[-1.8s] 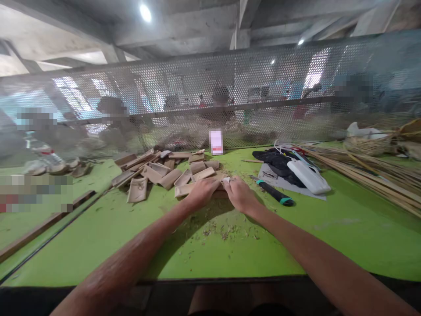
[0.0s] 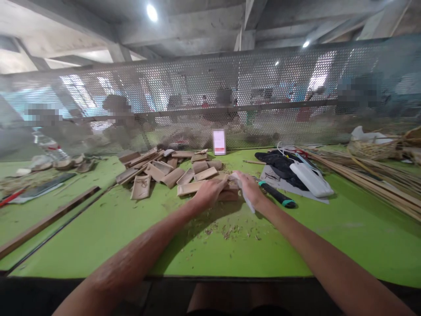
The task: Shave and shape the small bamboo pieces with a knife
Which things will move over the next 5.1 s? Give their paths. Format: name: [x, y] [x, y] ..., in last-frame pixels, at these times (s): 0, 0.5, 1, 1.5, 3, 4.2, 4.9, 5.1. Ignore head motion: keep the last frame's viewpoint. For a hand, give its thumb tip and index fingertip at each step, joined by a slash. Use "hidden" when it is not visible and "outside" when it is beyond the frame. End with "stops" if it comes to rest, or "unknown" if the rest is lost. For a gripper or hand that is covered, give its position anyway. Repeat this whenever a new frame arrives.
small bamboo piece: [228, 184] [225, 184] [222, 184] [222, 185] stops
pale gray sandpaper piece: [243, 190] [237, 180] [231, 177] [231, 176] [226, 177] stops
right hand: [236, 170]/[232, 178] [232, 179]/[234, 184] [230, 179]/[232, 187] [232, 176]/[230, 184] [229, 180]/[226, 183] [227, 182]/[225, 185] [225, 183]/[223, 187] [225, 182]/[224, 190]

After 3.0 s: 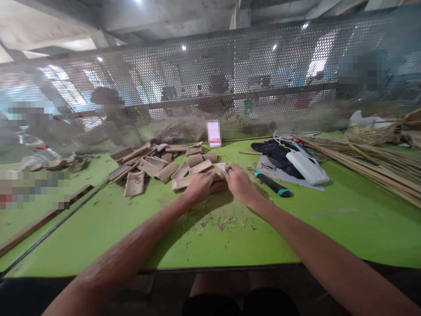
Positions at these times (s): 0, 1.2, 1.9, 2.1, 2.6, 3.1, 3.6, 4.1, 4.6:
right hand: [224, 172]/[222, 174] [223, 174]/[221, 177] [220, 175]/[219, 179] [220, 174]/[220, 182] [221, 174]/[220, 184] [220, 174]/[219, 182] [228, 166]/[222, 173] [222, 172]/[220, 184] unknown

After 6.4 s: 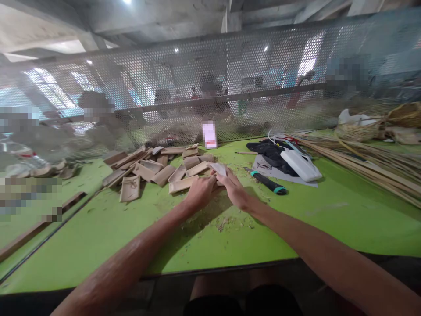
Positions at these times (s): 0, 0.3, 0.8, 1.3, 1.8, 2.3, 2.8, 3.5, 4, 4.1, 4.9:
pale gray sandpaper piece: [219, 169] [227, 174] [218, 173] [212, 177] [217, 176] [213, 179] [220, 175] [221, 174] [223, 173] [216, 174] [217, 174]
left hand: [220, 185]/[216, 185] [222, 187]/[219, 186] [217, 186]/[215, 190] [212, 188]/[211, 192] [215, 185]/[215, 189] [213, 186]/[216, 187] [216, 187]/[214, 189] [218, 185]/[212, 189] [221, 184]/[215, 192] [218, 184]/[212, 190] [215, 186]/[214, 186]
right hand: [218, 174]/[210, 174] [224, 167]/[213, 171] [215, 177]/[208, 181] [211, 183]/[206, 183] [214, 178]/[203, 175] [212, 183]/[200, 180] [214, 178]/[208, 189] [216, 175]/[215, 190] [218, 173]/[226, 189] [215, 175]/[219, 190] [216, 178]/[212, 182]

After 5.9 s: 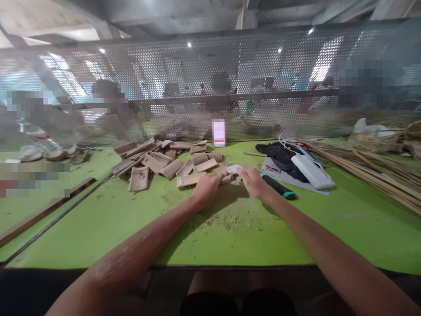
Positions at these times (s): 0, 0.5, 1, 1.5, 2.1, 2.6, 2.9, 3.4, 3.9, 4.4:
pale gray sandpaper piece: [235, 169] [230, 172] [230, 169] [225, 173] [225, 167] [246, 198] [246, 199] [241, 201] [246, 198] [241, 200]
right hand: [237, 167]/[240, 179] [233, 176]/[230, 180] [231, 176]/[229, 179] [228, 177]/[223, 178] [231, 176]/[222, 168] [229, 175]/[218, 169] [230, 176]/[218, 170] [228, 176]/[218, 171] [231, 175]/[222, 172] [229, 176]/[221, 174]

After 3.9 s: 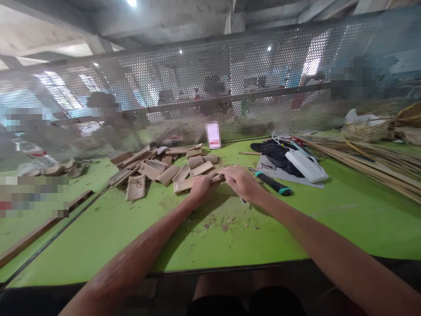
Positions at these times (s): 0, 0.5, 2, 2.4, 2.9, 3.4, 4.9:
left hand: [220, 179]/[221, 178] [220, 180]/[220, 181] [215, 180]/[212, 187] [220, 178]/[221, 182] [224, 177]/[223, 181] [223, 179]/[222, 183] [216, 177]/[215, 183]

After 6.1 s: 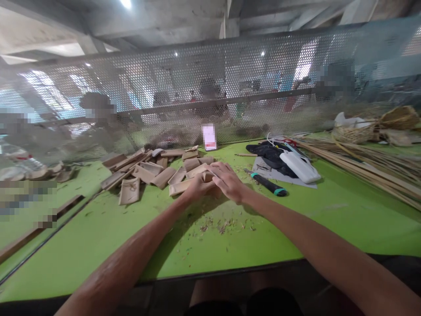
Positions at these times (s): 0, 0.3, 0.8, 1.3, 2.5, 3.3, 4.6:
pale gray sandpaper piece: hidden hidden hidden [216, 169] [221, 177] [217, 175] hidden
left hand: [221, 181]/[219, 181] [224, 183]/[218, 186] [222, 181]/[217, 186] [222, 181]/[218, 186] [224, 183]/[215, 188] stops

